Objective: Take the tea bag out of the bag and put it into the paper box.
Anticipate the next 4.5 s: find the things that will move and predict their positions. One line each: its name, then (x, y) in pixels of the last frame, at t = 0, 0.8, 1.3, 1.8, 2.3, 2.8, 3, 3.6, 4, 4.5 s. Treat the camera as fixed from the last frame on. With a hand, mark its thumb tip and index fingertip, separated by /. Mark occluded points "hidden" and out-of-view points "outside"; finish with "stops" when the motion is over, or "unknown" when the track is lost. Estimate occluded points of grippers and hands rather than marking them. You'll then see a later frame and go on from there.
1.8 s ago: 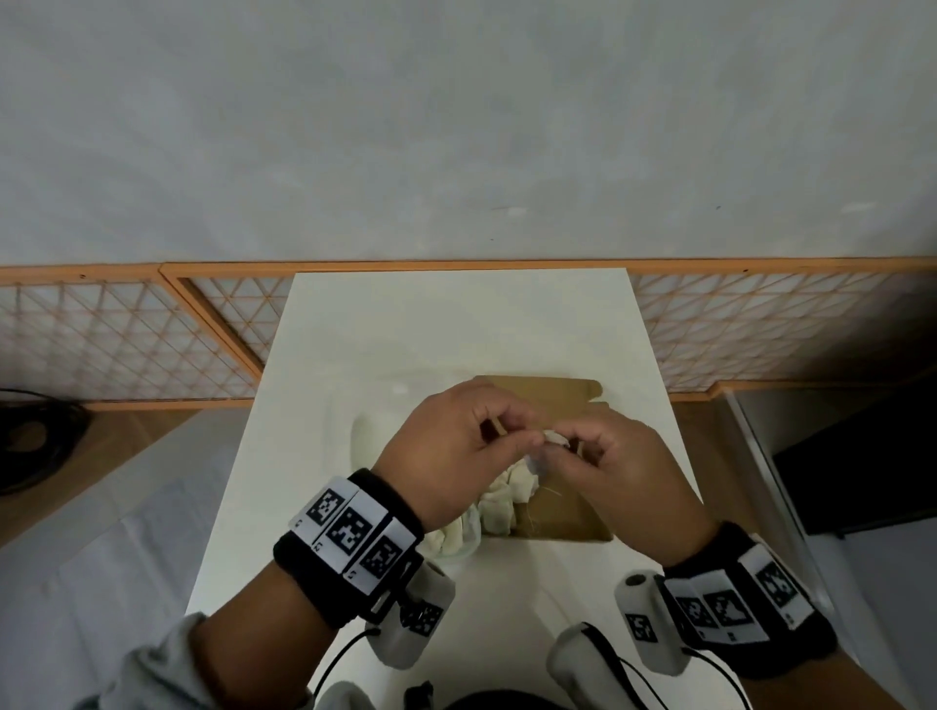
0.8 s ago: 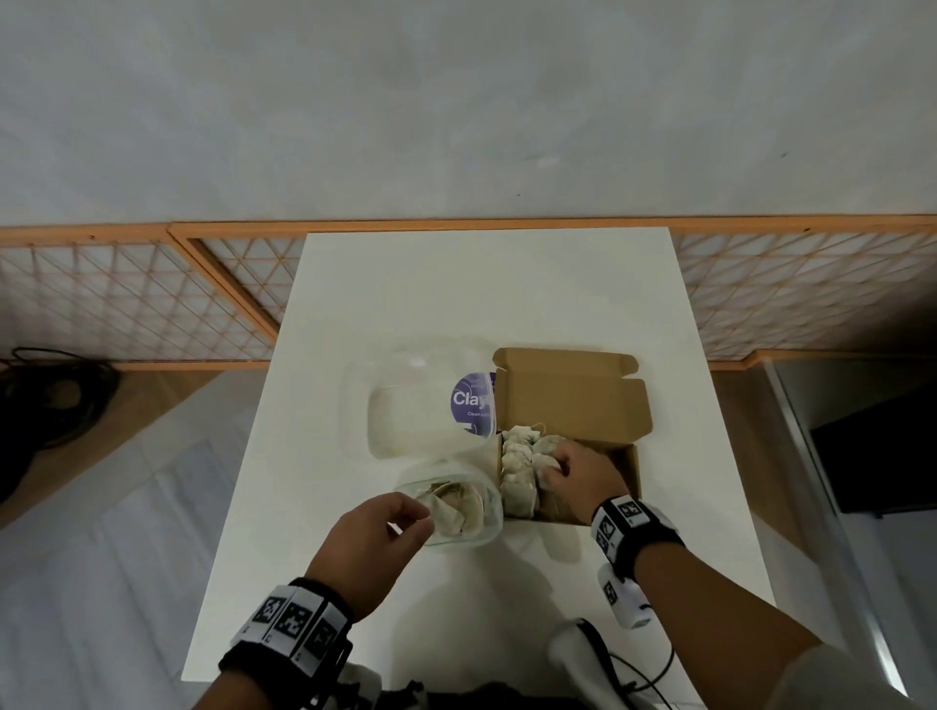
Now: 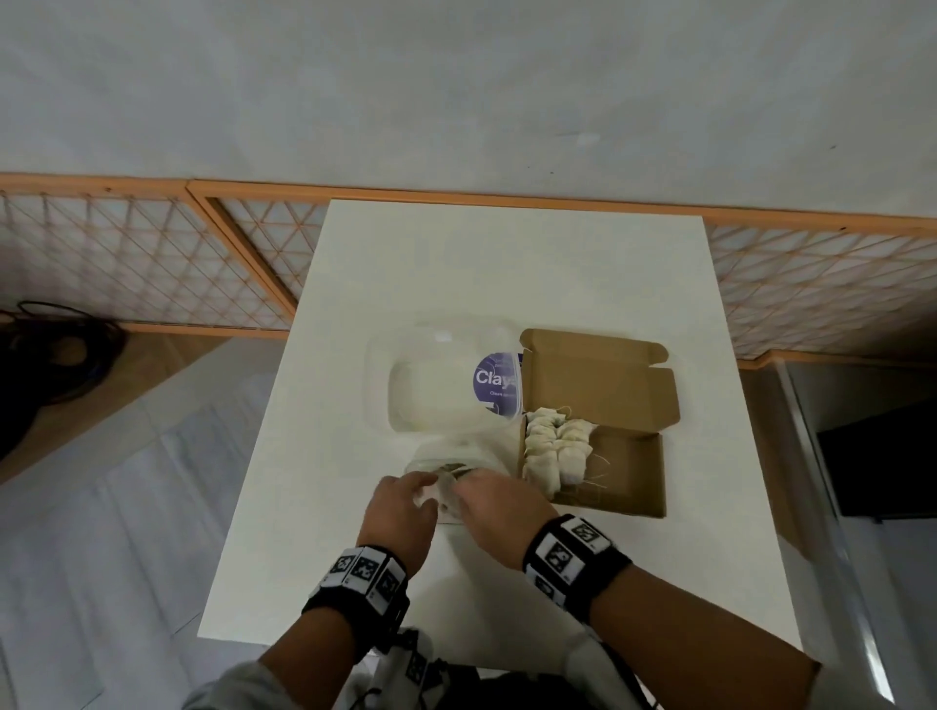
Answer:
white tea bag: hidden (474, 476) (475, 462) (467, 476) (453, 487) (479, 451) (469, 431) (454, 476) (473, 514) (427, 470)
left hand: (428, 496)/(432, 472) (452, 492)/(442, 456) (474, 498)/(467, 458) (456, 485)/(449, 484) (439, 483)/(453, 478) (457, 447)/(458, 457) (446, 430)/(446, 437) (473, 474)/(477, 466) (473, 500)/(468, 505) (420, 463)/(404, 468)
right hand: (458, 492)/(456, 499) (489, 476)/(505, 490) (491, 463)/(482, 467) (491, 471)/(498, 484) (502, 468)/(498, 444) (493, 452)/(487, 449) (508, 432)/(509, 448) (487, 449)/(481, 476) (493, 425)/(495, 445) (432, 447)/(431, 455)

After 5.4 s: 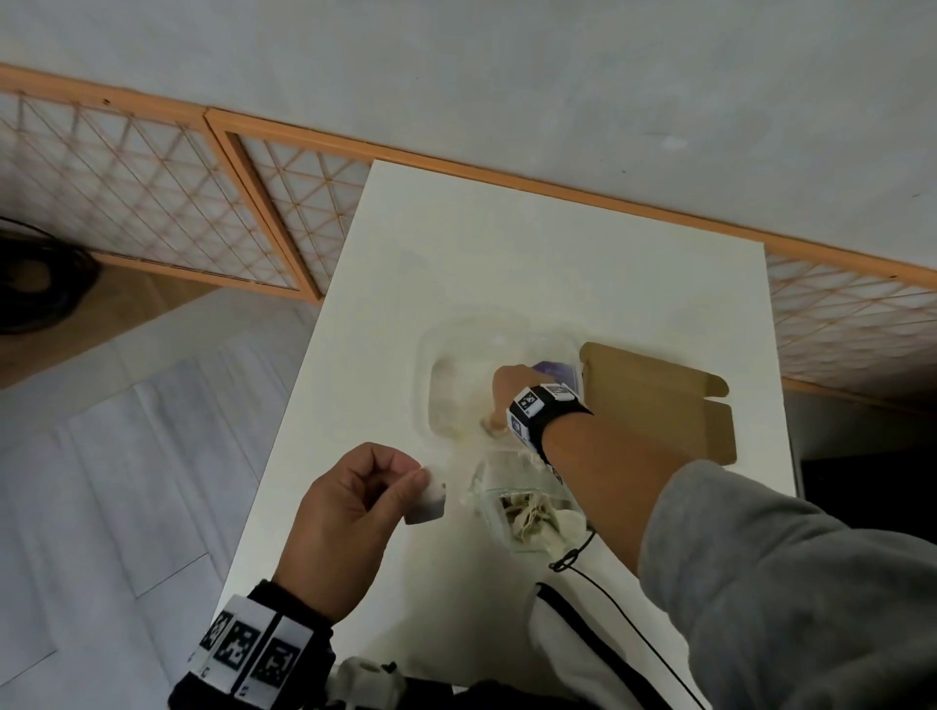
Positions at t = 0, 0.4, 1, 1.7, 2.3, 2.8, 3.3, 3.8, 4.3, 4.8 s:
white tea bag: (427, 498) (443, 488) (693, 505) (796, 568) (889, 615) (904, 619) (858, 596) (825, 568) (642, 504) (540, 542)
white tea bag: (521, 411) (516, 396) (713, 467) (815, 503) (877, 553) outside (877, 553) hidden hidden hidden
left hand: (419, 481)/(416, 488) (434, 466)/(431, 476) (706, 502)/(692, 502) (785, 540)/(790, 563) (882, 601)/(902, 629) (901, 601)/(904, 630) (834, 556)/(863, 584) (825, 551)/(834, 567) (635, 481)/(647, 499) (531, 520)/(535, 534)
right hand: (517, 415)/(510, 418) (515, 389)/(516, 398) (733, 457)/(724, 468) (852, 514)/(865, 541) (897, 570)/(895, 595) outside (909, 547)/(863, 505) (831, 517)/(818, 538) (641, 483)/(633, 491) (556, 503)/(567, 485)

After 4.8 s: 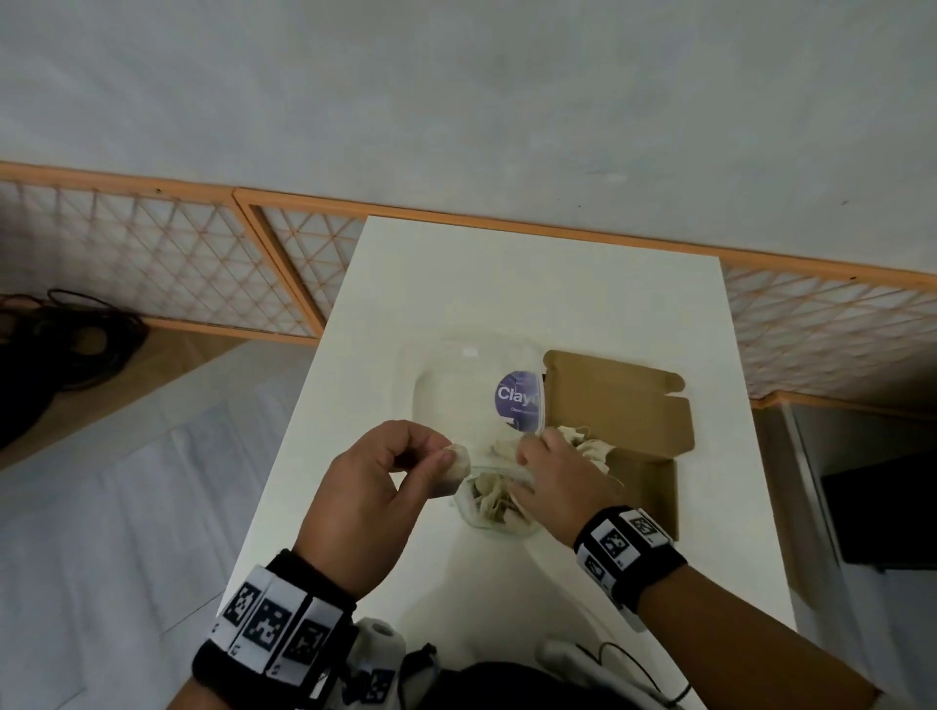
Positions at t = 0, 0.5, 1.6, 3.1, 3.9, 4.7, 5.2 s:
white tea bag: (452, 468) (443, 474) (627, 462) (633, 512) (655, 474) (632, 460) (661, 440)
white tea bag: hidden hidden (647, 421) (672, 455) (658, 428) (657, 445) (679, 412)
left hand: (446, 452)/(448, 461) (438, 457)/(440, 467) (630, 434)/(630, 445) (647, 468)/(645, 469) (660, 445)/(659, 448) (642, 431)/(644, 433) (674, 414)/(674, 389)
right hand: (511, 480)/(521, 464) (479, 448)/(508, 445) (648, 435)/(636, 395) (755, 266)/(742, 253) (677, 356)/(664, 344) (664, 416)/(655, 434) (665, 433)/(669, 451)

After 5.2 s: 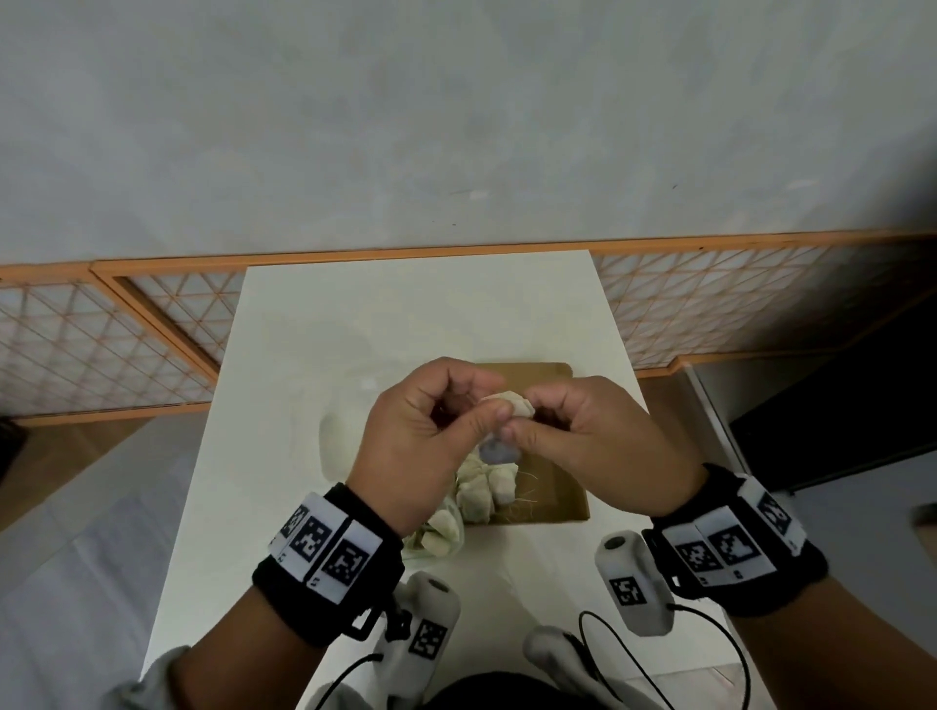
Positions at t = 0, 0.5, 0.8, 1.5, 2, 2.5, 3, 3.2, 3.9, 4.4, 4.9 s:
white tea bag: (499, 436) (522, 490) (502, 493) hidden hidden hidden hidden hidden hidden hidden hidden
white tea bag: (509, 407) (524, 477) (504, 485) hidden hidden hidden hidden hidden hidden hidden hidden
white tea bag: hidden hidden hidden hidden (401, 518) (408, 484) (393, 459) (361, 465) (410, 521) (418, 488) (391, 528)
white tea bag: hidden hidden hidden hidden hidden hidden (416, 498) (447, 515) (451, 513) (428, 512) (409, 503)
left hand: (502, 410)/(497, 387) (400, 507)/(400, 499) (366, 532)/(366, 524) (377, 529)/(378, 517) (386, 530)/(376, 511) (407, 490)/(406, 496) (394, 452)/(381, 487) (361, 441)/(357, 475) (411, 527)/(429, 486) (436, 473)/(446, 480) (383, 494)/(408, 506)
right hand: (505, 429)/(512, 444) (522, 486)/(551, 492) (506, 495)/(518, 494) (430, 509)/(421, 513) (413, 501)/(417, 504) (414, 471)/(416, 480) (434, 474)/(426, 487) (451, 463)/(438, 475) (469, 414)/(449, 430) (440, 398)/(417, 387) (417, 397)/(405, 397)

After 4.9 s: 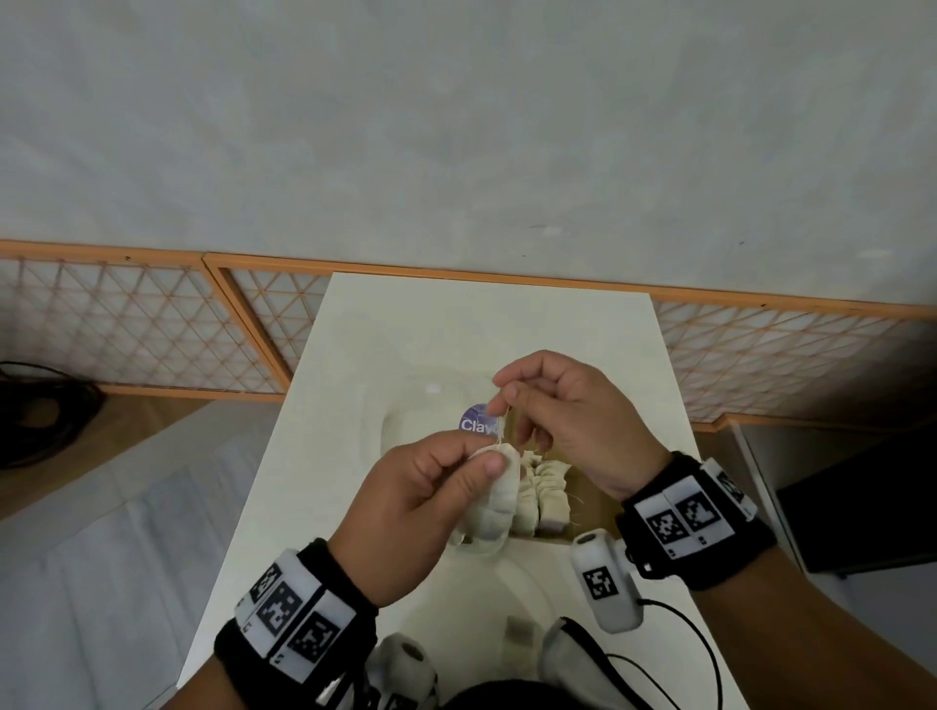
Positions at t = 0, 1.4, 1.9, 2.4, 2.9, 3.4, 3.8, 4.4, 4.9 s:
white tea bag: (490, 490) (418, 411) (481, 393) (480, 396) (505, 415) (537, 468) (524, 506) hidden hidden
white tea bag: (501, 476) (523, 460) (496, 456) (493, 424) (508, 426) (538, 473) (524, 510) hidden hidden
left hand: (490, 458)/(503, 476) (416, 389)/(398, 389) (484, 392)/(485, 395) (484, 391)/(490, 416) (507, 405)/(514, 426) (494, 461)/(498, 456) (443, 513)/(444, 515) (429, 520)/(423, 514) (432, 521)/(434, 525)
right hand: (512, 389)/(500, 387) (535, 469)/(529, 452) (511, 451)/(517, 451) (508, 418)/(510, 416) (511, 414)/(520, 402) (544, 471)/(545, 472) (530, 511)/(536, 514) (478, 491)/(475, 495) (455, 519)/(457, 521)

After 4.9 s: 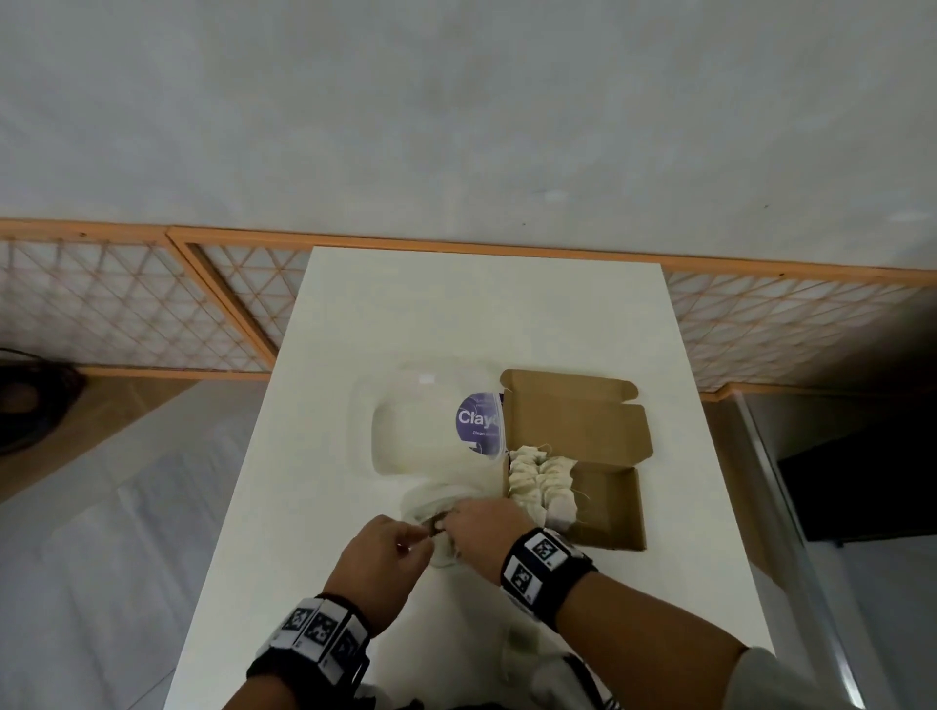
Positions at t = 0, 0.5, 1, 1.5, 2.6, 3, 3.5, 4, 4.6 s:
white tea bag: hidden (465, 515) (450, 488) (451, 471) (466, 454) (392, 469) (490, 481) (441, 449) (477, 424)
white tea bag: hidden hidden hidden (483, 456) (533, 411) (545, 418) (529, 428) (485, 492) (498, 460)
left hand: (429, 536)/(431, 538) (428, 526)/(418, 497) (452, 477)/(461, 467) (439, 463)/(449, 475) (440, 443)/(440, 437) (386, 453)/(400, 468) (482, 469)/(482, 484) (446, 424)/(458, 437) (476, 382)/(507, 399)
right hand: (454, 528)/(456, 527) (466, 500)/(495, 518) (469, 491)/(459, 477) (521, 439)/(508, 440) (542, 412)/(536, 378) (551, 407)/(550, 407) (539, 418)/(520, 385) (497, 492)/(487, 487) (508, 443)/(482, 435)

